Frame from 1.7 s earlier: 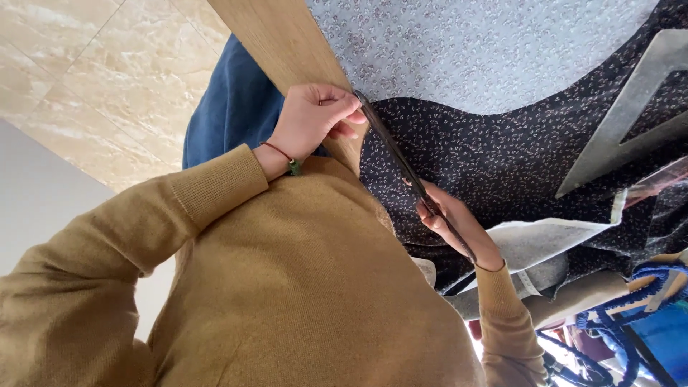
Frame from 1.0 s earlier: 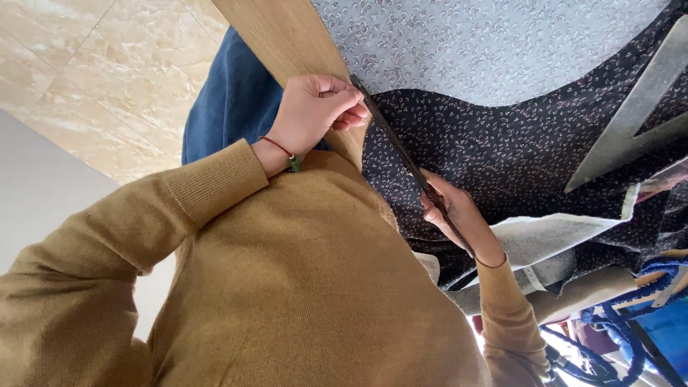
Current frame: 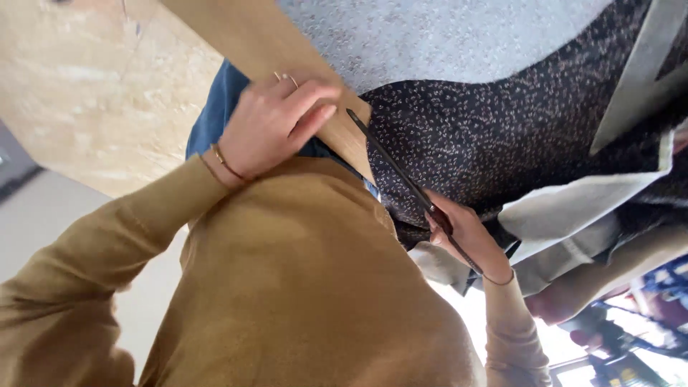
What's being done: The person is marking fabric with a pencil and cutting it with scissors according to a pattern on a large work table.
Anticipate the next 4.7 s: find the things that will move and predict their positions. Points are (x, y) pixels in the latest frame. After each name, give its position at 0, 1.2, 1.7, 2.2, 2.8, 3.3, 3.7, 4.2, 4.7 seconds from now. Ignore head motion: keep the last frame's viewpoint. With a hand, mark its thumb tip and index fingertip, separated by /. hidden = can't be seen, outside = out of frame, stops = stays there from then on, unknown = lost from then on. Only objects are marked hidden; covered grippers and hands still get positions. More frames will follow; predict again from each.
large tailor's scissors: (415, 190) (257, 166) (273, 144) (275, 126) (271, 122) (299, 102) (296, 95) (329, 79) (347, 72)
right hand: (429, 228)/(418, 191) (235, 210)/(245, 151) (249, 172)/(262, 125) (244, 147)/(252, 112) (245, 141)/(235, 107) (271, 110)/(267, 83) (268, 93)/(261, 75) (316, 70)/(298, 51) (339, 65)/(315, 41)

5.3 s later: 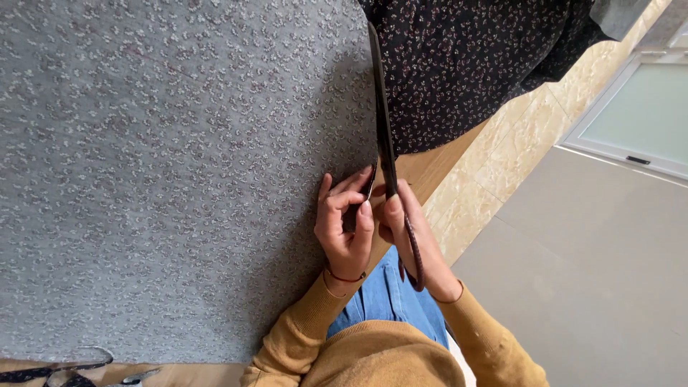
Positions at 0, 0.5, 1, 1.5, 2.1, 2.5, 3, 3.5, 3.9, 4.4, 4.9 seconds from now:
large tailor's scissors: (389, 170) (399, 144) (409, 120) (418, 102) (425, 69) (427, 45) (435, 30) (431, 8) outside outside outside
left hand: (368, 201)/(366, 202) (367, 202)/(366, 205) (366, 204)/(367, 207) (368, 203)/(370, 206) (372, 205)/(374, 206) (374, 204)/(374, 205) (381, 195)/(381, 199) (381, 191)/(380, 195) (380, 192)/(379, 195) (384, 189)/(380, 191) (370, 82)/(315, 46)
right hand: (391, 195)/(370, 197) (404, 173)/(386, 176) (414, 149)/(399, 158) (425, 126)/(417, 145) (437, 97)/(439, 119) (453, 72)/(444, 98) (459, 42)/(443, 79) (455, 23)/(441, 58) outside/(444, 36) outside/(429, 3) outside

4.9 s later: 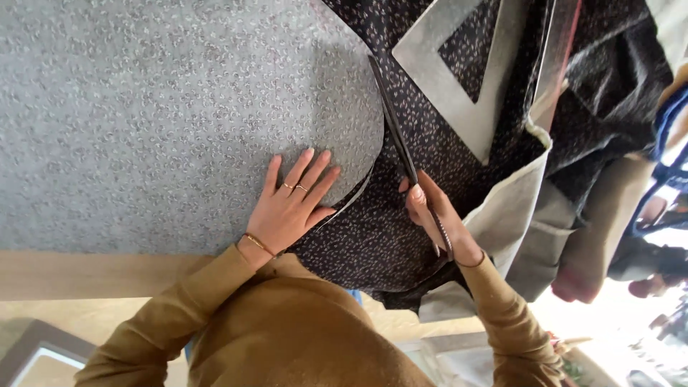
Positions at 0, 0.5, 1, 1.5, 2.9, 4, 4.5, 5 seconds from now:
large tailor's scissors: (409, 163) (412, 138) (416, 116) (403, 97) (352, 74) (325, 56) (318, 51) (342, 25)
left hand: (338, 207)/(341, 167) (337, 207)/(340, 166) (333, 207)/(337, 166) (334, 207)/(337, 165) outside outside outside outside
right hand: (416, 182)/(399, 193) (424, 156)/(406, 171) (428, 131)/(413, 148) (412, 114)/(403, 134) (351, 98)/(353, 118) (322, 84)/(324, 108) (316, 78)/(312, 99) (360, 51)/(338, 66)

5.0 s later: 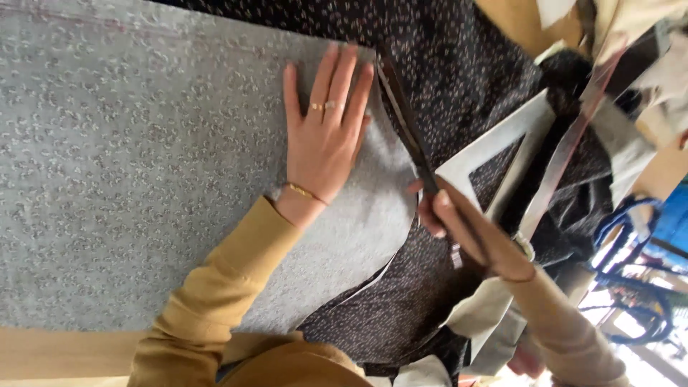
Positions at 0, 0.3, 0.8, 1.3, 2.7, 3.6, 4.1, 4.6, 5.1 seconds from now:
large tailor's scissors: (424, 167) (475, 100) (461, 78) (463, 76) (418, 63) (332, 53) (290, 44) (211, 27) (108, 16)
left hand: (366, 99)/(370, 63) (372, 109)/(322, 48) (370, 112)/(320, 50) (370, 116)/(348, 76) (381, 119)/(360, 83) (342, 100)/(315, 59) (138, 50)/outside outside (15, 19)/outside
right hand: (443, 200)/(407, 192) (499, 132)/(455, 115) (486, 111)/(457, 99) (494, 107)/(463, 84) (452, 81)/(423, 69) (370, 80)/(383, 88) (333, 76)/(345, 79) (269, 59)/(298, 68) (175, 45)/(241, 55)

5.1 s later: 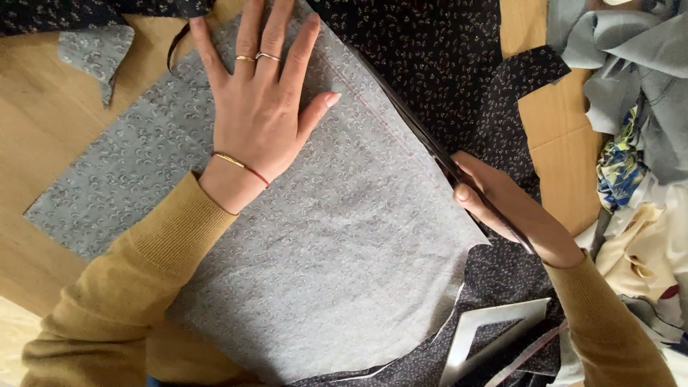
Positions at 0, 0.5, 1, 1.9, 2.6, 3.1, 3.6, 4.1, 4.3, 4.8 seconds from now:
large tailor's scissors: (443, 158) (430, 139) (415, 120) (401, 108) (487, 346) (427, 375) stops
grey patterned fabric piece: (274, 204) (274, 204) (274, 204) (274, 204) hidden hidden (247, 201) (254, 180) (258, 203) (258, 198)
left hand: (342, 88)/(317, 20) (344, 86)/(307, 9) (343, 87)/(294, 2) (342, 87)/(291, 2) unknown
right hand: (454, 186)/(459, 199) (441, 169)/(432, 180) (418, 153)/(432, 163) (401, 148)/(419, 153) (456, 360)/(471, 367) outside outside/(353, 384) (296, 360)/(339, 357) (304, 381)/(344, 377) outside

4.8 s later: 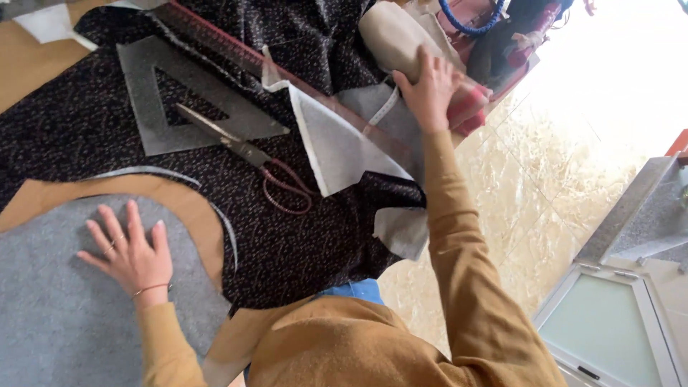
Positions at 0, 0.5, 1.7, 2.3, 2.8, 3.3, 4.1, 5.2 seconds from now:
grey patterned fabric piece: (91, 301) (91, 301) (91, 301) (91, 301) (91, 301) (91, 301) (91, 301) (110, 357)
beige cloth with red stripes: (419, 65) (356, 98) (363, 32) stops
red pencil: hidden hidden hidden hidden hidden outside (24, 246) (46, 266)
left hand: (158, 223)/(130, 203) (161, 215)/(132, 197) (174, 246)/(132, 232) outside outside outside (51, 266)/outside (61, 295)/(61, 296)
right hand: (395, 73)/(424, 48) (333, 122)/(329, 102) (292, 102)/(293, 77) (214, 236)/(206, 215) (153, 274)/(145, 248) (115, 380)/outside (20, 250)/(21, 249) (39, 268)/(40, 272)

